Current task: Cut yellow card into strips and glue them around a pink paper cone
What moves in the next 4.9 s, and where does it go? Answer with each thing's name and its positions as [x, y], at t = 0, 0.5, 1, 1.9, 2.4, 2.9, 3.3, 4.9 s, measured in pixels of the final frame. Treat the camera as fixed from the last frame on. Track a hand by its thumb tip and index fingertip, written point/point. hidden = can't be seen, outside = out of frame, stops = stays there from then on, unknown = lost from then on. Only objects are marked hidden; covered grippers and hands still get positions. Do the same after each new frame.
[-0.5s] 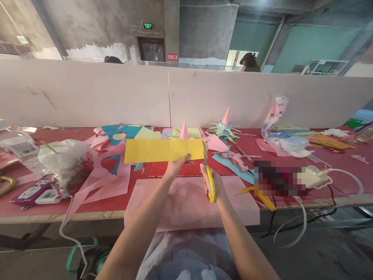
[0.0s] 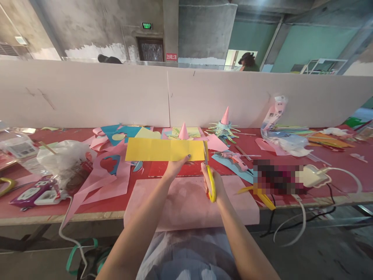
long yellow card strip: [166, 150] [157, 152] [156, 153] [158, 153] [159, 153] [159, 152] [162, 151] [165, 151]
yellow and red handled scissors: [209, 174] [205, 175] [201, 176] [201, 176] [201, 176] [202, 176] stops
left hand: [191, 155]/[189, 153] [184, 149]/[183, 151] [183, 149]/[182, 149] [184, 150]/[184, 150] [184, 150]/[185, 150] [185, 151]/[185, 151] [188, 153]/[188, 153] [192, 155]/[192, 157]

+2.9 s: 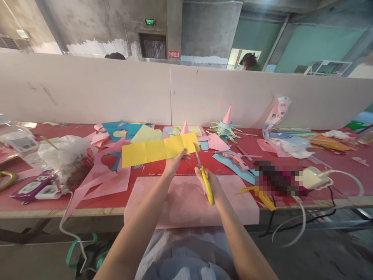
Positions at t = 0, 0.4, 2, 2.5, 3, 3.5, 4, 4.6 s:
long yellow card strip: [160, 150] [163, 149] [167, 149] [168, 149] [165, 149] [152, 153] [154, 154] [156, 153]
yellow and red handled scissors: [203, 175] [204, 174] [206, 173] [203, 175] [199, 177] [196, 179] [200, 177] [199, 177]
left hand: [186, 149]/[187, 149] [190, 151]/[190, 152] [193, 154]/[194, 156] [194, 155]/[195, 158] [193, 153]/[191, 158] [180, 146]/[182, 152] [184, 147]/[186, 152] [184, 148]/[187, 152]

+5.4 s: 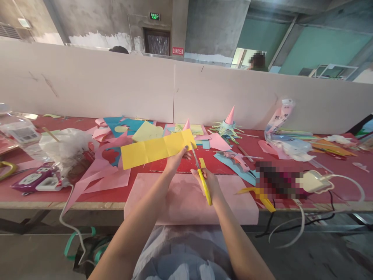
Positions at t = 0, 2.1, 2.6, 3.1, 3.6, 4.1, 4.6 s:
long yellow card strip: [159, 149] [165, 148] [167, 147] [167, 148] [167, 147] [161, 150] [155, 154]
left hand: [187, 146]/[189, 152] [195, 152]/[196, 159] [197, 155]/[196, 162] [197, 154]/[196, 163] [197, 156]/[197, 161] [190, 148]/[187, 161] [186, 146]/[189, 150]

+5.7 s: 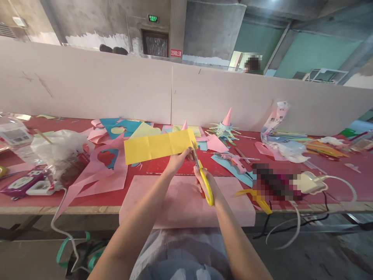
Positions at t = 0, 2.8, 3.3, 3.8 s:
long yellow card strip: [160, 146] [177, 151] [178, 151] [180, 152]
left hand: [191, 147]/[192, 156] [199, 157]/[198, 165] [200, 158]/[198, 166] [201, 162]/[199, 170]

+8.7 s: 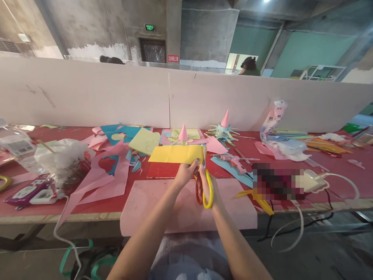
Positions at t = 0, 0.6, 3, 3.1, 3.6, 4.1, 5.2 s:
long yellow card strip: [177, 154] [172, 150] [175, 144] [174, 144] [176, 145] [175, 146] [177, 148]
left hand: [199, 159]/[196, 170] [195, 154]/[193, 163] [194, 147]/[195, 161] [193, 147]/[195, 160] [194, 148]/[196, 161] [194, 148]/[196, 160] [195, 152]/[196, 165]

